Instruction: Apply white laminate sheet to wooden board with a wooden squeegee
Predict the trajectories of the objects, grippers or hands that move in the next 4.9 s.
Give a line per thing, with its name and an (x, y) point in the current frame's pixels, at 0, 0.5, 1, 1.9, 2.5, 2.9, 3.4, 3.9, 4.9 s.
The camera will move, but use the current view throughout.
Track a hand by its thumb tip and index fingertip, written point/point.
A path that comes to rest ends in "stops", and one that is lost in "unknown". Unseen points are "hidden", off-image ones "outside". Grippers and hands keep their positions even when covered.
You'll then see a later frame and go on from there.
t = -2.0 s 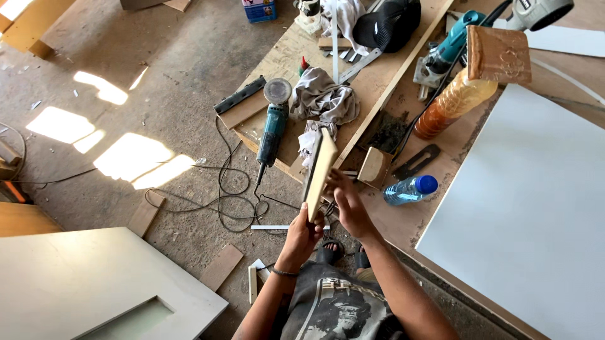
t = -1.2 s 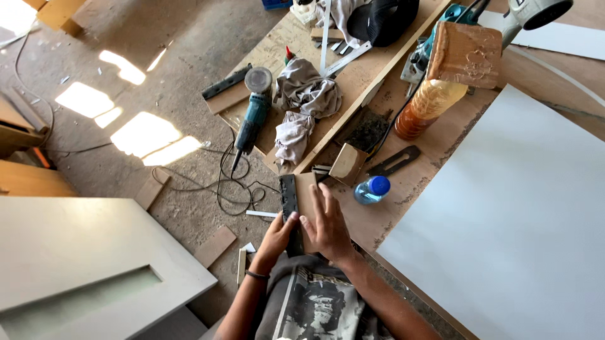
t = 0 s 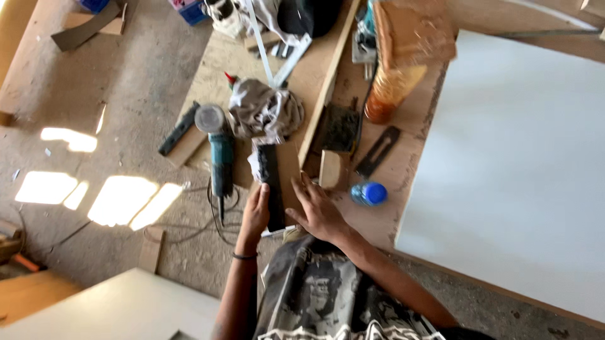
wooden squeegee with black rubber edge: (279, 184) (311, 163) (302, 106) (302, 106) (302, 106) (302, 106) hidden hidden hidden
wooden squeegee with black rubber edge: (183, 135) (183, 135) (183, 135) (196, 136) (197, 200) (444, 307) outside outside outside
small whitish rag: (256, 162) (264, 156) (261, 176) (261, 168) (261, 168) (261, 168) hidden hidden hidden
large crumpled grey rag: (266, 110) (266, 110) (249, 103) (258, 106) (258, 106) (258, 106) hidden hidden hidden
left hand: (263, 189)/(271, 185) (269, 163)/(266, 154) (263, 180)/(261, 172) (186, 152)/(168, 145) (210, 239)/(212, 225) (420, 333)/(425, 315) outside outside outside
right hand: (287, 210)/(291, 177) (308, 165)/(316, 159) (267, 120)/(261, 92) (199, 172)/(196, 166) (203, 219)/(208, 208) (435, 338)/(429, 315) outside outside outside

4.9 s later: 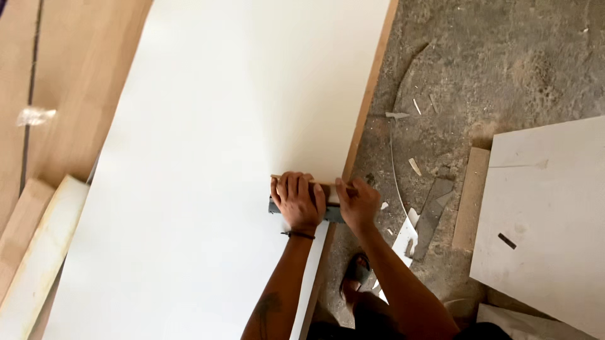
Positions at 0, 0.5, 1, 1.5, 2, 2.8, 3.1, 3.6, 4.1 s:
wooden squeegee with black rubber edge: (310, 198) (345, 78) outside outside outside outside (369, 37) (303, 128) (299, 139)
left hand: (317, 186)/(312, 183) (349, 70)/(345, 68) outside outside outside outside (329, 74)/(340, 84) (270, 163)/(288, 166) (267, 172)/(286, 175)
right hand: (339, 181)/(348, 197) (374, 71)/(375, 91) outside/(405, 3) outside outside outside (352, 17)/(365, 26) (288, 93)/(295, 99) (286, 106)/(285, 102)

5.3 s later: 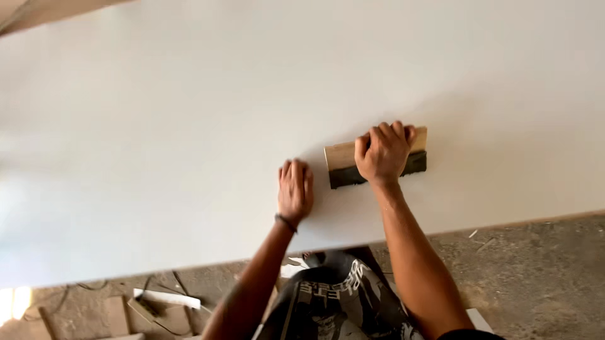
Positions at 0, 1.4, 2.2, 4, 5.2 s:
wooden squeegee with black rubber edge: (376, 158) (365, 46) (422, 223) hidden (491, 67)
left hand: (310, 171)/(308, 173) (310, 199)/(303, 194) (326, 151)/(312, 156) (330, 158)/(320, 159) (399, 249)/(387, 248)
right hand: (371, 134)/(370, 148) (349, 2)/(356, 20) (408, 191)/(413, 209) unknown

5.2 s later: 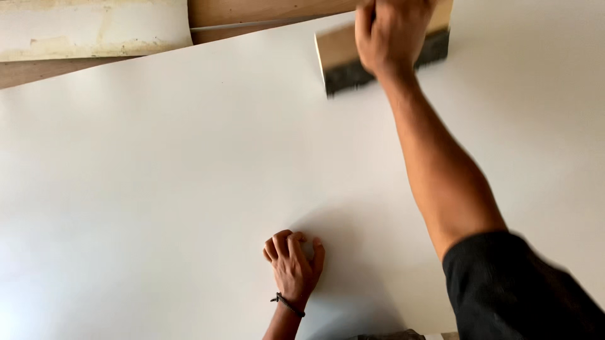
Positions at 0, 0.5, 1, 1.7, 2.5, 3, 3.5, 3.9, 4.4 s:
wooden squeegee with black rubber edge: (383, 49) (378, 45) (373, 41) (427, 203) hidden hidden hidden (506, 198) (520, 121)
left hand: (316, 240)/(304, 241) (306, 236)/(295, 235) (278, 109)/(260, 110) (327, 129)/(307, 125) (379, 265)/(361, 264) (402, 170)/(382, 171) (315, 50)/(318, 43) (357, 98)/(346, 82) (362, 143)/(348, 135)

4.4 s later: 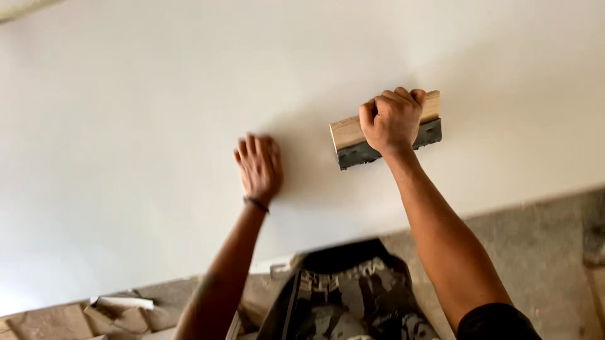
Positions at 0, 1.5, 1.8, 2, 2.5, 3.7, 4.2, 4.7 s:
wooden squeegee with black rubber edge: (386, 130) hidden hidden (435, 179) (437, 118) hidden (456, 185) (488, 158)
left hand: (279, 147)/(270, 142) (293, 92)/(284, 79) unknown

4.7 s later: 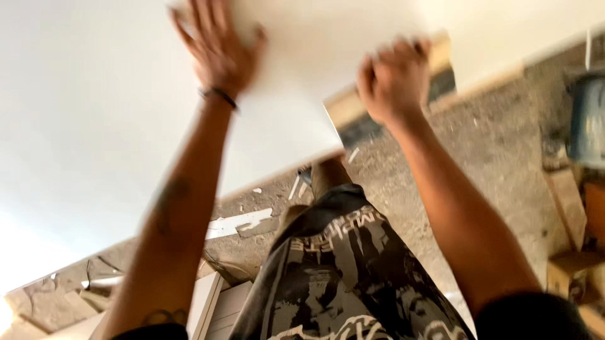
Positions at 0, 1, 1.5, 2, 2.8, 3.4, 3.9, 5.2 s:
wooden squeegee with black rubber edge: (389, 90) outside (373, 10) (431, 98) outside outside outside outside
left hand: (257, 29)/outside (321, 212)/(290, 179) (274, 130)/(246, 93) unknown
right hand: (368, 53)/(379, 78) outside unknown

